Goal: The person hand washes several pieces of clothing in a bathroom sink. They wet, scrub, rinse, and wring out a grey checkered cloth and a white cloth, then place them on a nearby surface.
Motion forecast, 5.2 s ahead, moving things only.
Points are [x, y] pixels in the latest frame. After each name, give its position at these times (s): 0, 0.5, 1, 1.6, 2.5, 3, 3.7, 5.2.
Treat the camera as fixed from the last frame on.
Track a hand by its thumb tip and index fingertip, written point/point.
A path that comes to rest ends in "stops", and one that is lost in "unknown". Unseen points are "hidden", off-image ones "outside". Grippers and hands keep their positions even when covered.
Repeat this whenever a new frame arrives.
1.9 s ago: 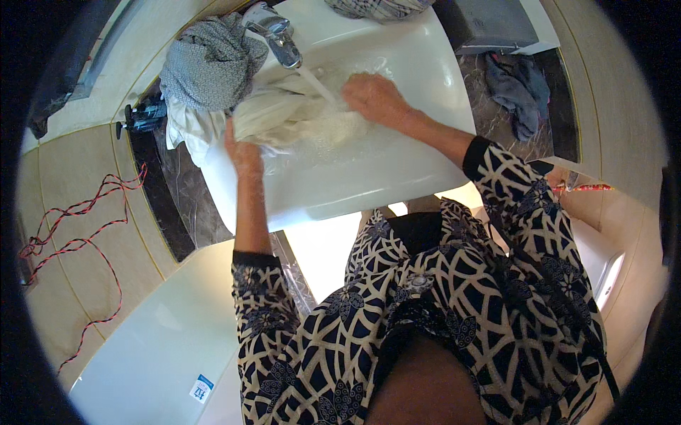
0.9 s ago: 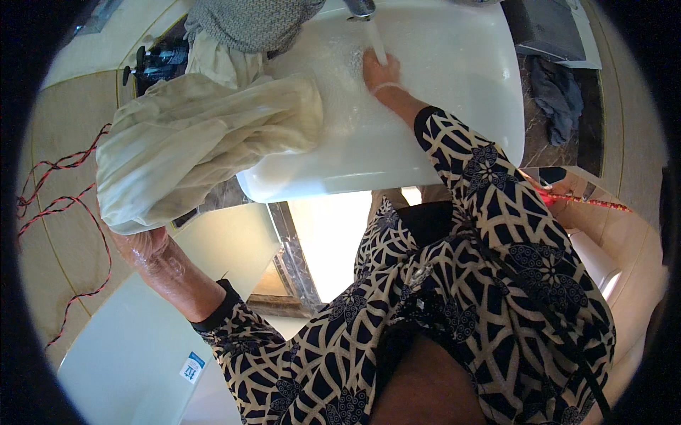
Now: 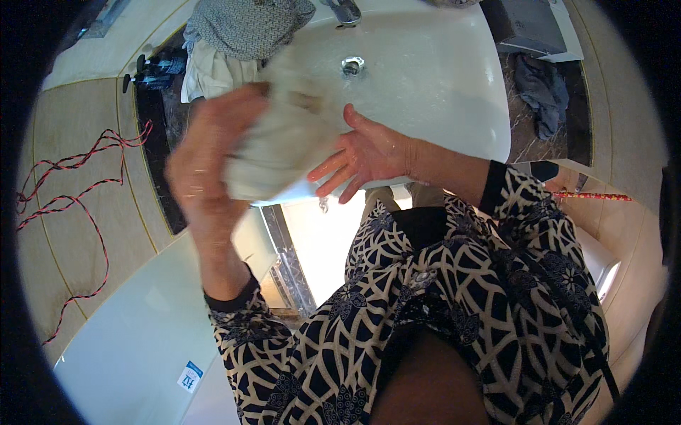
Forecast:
cream white garment: [282, 133] [334, 126] [321, 163] [275, 148] [249, 116] [243, 142] [267, 141] [281, 191]
left hand: [276, 144]/[260, 104] [308, 163]/[278, 122] [245, 144]/[281, 95] [213, 109]/[223, 99] [218, 116]/[227, 99] [231, 121]/[247, 104] [269, 165]/[272, 149] [267, 174]/[271, 168]
right hand: [339, 115]/[314, 153] [352, 104]/[304, 103] [317, 171]/[293, 134] [276, 135]/[280, 103] [313, 50]/[297, 69] [269, 189]/[248, 177] [292, 249]/[291, 244] [284, 153]/[290, 167]

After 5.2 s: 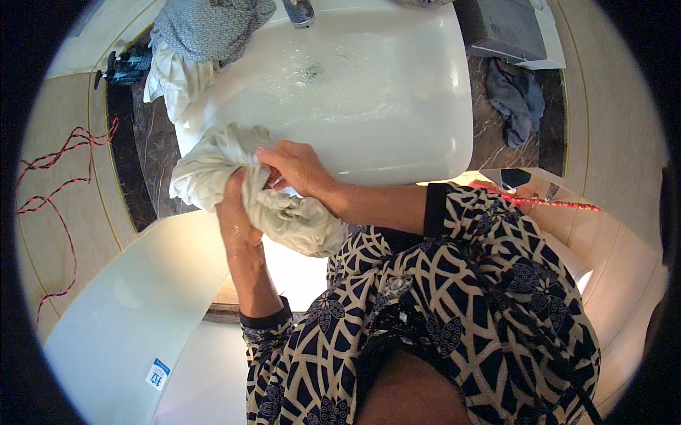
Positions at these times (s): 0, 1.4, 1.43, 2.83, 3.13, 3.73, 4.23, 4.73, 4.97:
cream white garment: [255, 191] [262, 184] [260, 184] [266, 175] [264, 181] [258, 185] [288, 191] [293, 188] [297, 193]
left hand: [242, 173]/[246, 167] [195, 244]/[230, 228] [202, 237]/[234, 221] [223, 145]/[219, 139] [169, 176]/[200, 162] [188, 171]/[202, 146] [233, 132]/[234, 118] [224, 123]/[234, 121] [228, 119]/[244, 130]
right hand: [261, 151]/[266, 167] [236, 201]/[231, 198] [234, 204]/[228, 202] [245, 209]/[241, 192] [233, 191]/[221, 186] [249, 190]/[243, 206] [264, 189]/[266, 184] [261, 189]/[255, 183] [258, 195]/[259, 195]

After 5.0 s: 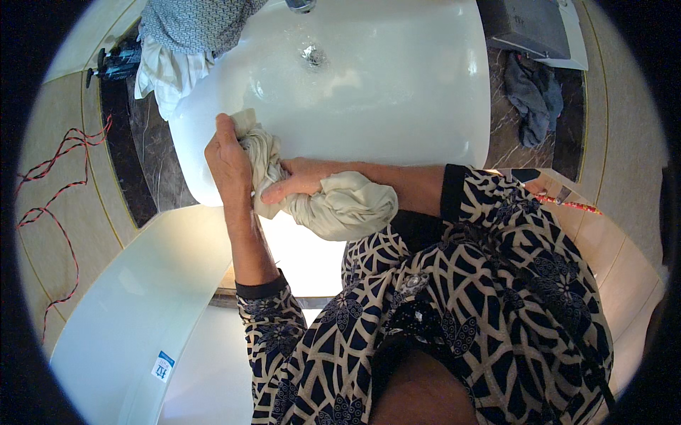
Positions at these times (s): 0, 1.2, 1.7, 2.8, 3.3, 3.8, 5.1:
cream white garment: [303, 191] [309, 198] [321, 181] [315, 121] [214, 205] [208, 208] [211, 226]
grey plaid garment: outside outside outside outside outside outside [263, 229]
grey fine-checkered garment: [200, 23] [200, 23] [200, 23] [200, 23] [200, 23] [200, 23] outside
left hand: [227, 116]/[245, 124] [206, 150]/[226, 138] [256, 120]/[259, 128] [287, 163]/[300, 139] [187, 250]/[201, 189] [200, 254]/[212, 196] [246, 267]/[237, 232]
right hand: [263, 198]/[263, 192] [261, 178]/[264, 208] [276, 189]/[280, 177] [306, 164]/[301, 117] outside outside outside

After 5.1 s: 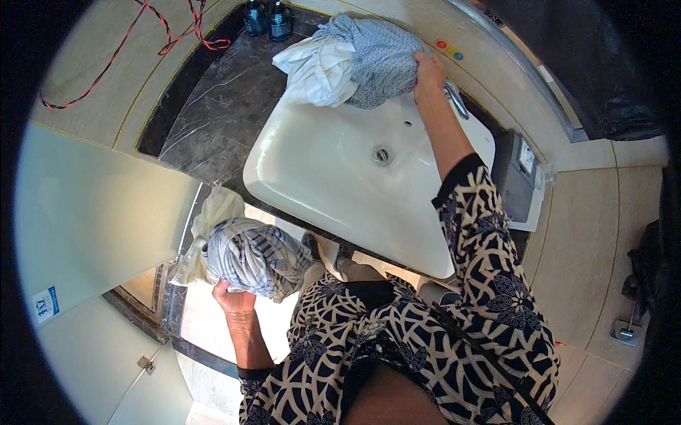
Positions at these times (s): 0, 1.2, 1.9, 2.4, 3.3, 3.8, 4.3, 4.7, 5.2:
cream white garment: [211, 223] [241, 214] [230, 206] [215, 226] [195, 325] [190, 318] [191, 307] [193, 299] [189, 289]
grey plaid garment: [257, 258] [268, 271] [254, 261] [248, 272] [232, 337] [214, 336] [214, 329] [214, 323] [213, 308]
grey fine-checkered garment: [381, 58] [377, 156] [388, 166] [391, 153] [383, 155] [380, 145] [371, 145] stops
bright white garment: [317, 71] [317, 71] [317, 71] [317, 71] [317, 71] [317, 71] [317, 71] [350, 104] [373, 145]
left hand: [221, 281]/[226, 246] [260, 264]/[248, 245] [250, 253]/[235, 234] [248, 263]/[226, 246] [205, 353]/[206, 329] [194, 356]/[194, 329] unknown
right hand: [413, 52]/[421, 49] [374, 93]/[382, 80] [429, 175]/[433, 155] [342, 205]/[332, 187] [386, 180]/[392, 178] [378, 155]/[389, 156] [346, 101]/[357, 87] [385, 87]/[386, 77] [419, 160]/[414, 148]

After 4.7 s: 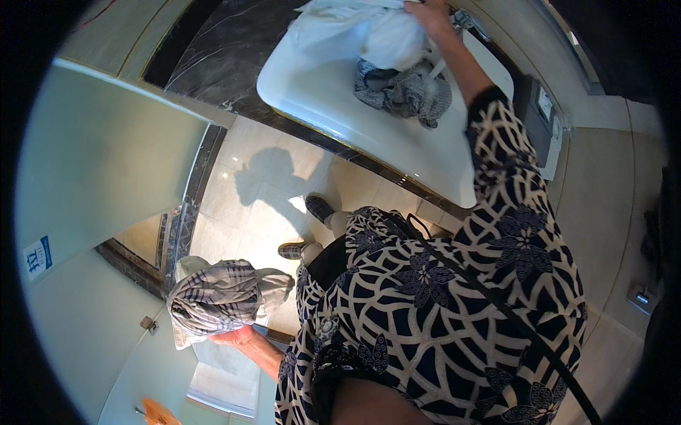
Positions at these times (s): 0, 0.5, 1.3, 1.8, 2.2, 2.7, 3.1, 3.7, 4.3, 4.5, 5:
cream white garment: [191, 278] [185, 273] [186, 308] [188, 350] [159, 352] [145, 342] [126, 303] [129, 306] [110, 331] [222, 319] [442, 286]
grey plaid garment: [218, 297] [214, 285] [187, 277] [172, 289] [191, 315] [180, 334] [144, 286] [105, 201] [274, 362] [350, 318] [486, 321]
bright white garment: [367, 30] [391, 78] [362, 230] hidden hidden hidden hidden hidden hidden hidden hidden
left hand: [197, 321]/[196, 296] [190, 313]/[190, 280] [192, 304]/[184, 287] [190, 344]/[179, 329] [184, 372]/[164, 355] [151, 334]/[140, 302] [125, 297]/[120, 276] [132, 314]/[123, 277] [225, 298]/[176, 265] [277, 297]/[235, 257] [387, 277]/[369, 239]
right hand: [405, 7]/outside [443, 95]/[436, 80] [204, 293]/[163, 257] [147, 223]/[144, 233] [176, 228]/[177, 237] [182, 341]/[121, 320] [107, 275]/[101, 276] unknown

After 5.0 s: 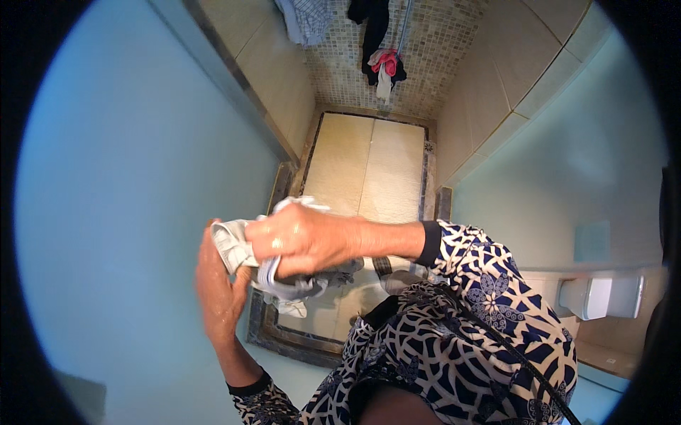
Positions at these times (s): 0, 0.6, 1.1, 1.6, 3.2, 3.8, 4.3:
cream white garment: [243, 244] [210, 304] [282, 212] [278, 149] [257, 111] [313, 94] [296, 53]
grey plaid garment: [293, 282] [246, 323] [205, 291] [305, 178] [279, 135] [235, 151] [210, 117]
left hand: [249, 261]/[225, 232] [181, 305]/[179, 296] [224, 340]/[216, 279] [175, 211]/[166, 214] [185, 170]/[183, 170] [142, 190]/[138, 189] [133, 161]/[130, 153]
right hand: [269, 268]/[272, 252] [258, 312]/[264, 297] [224, 298]/[245, 285] [182, 210]/[201, 187] [317, 81]/[329, 72] [276, 63]/[274, 53] [258, 30]/[264, 19]

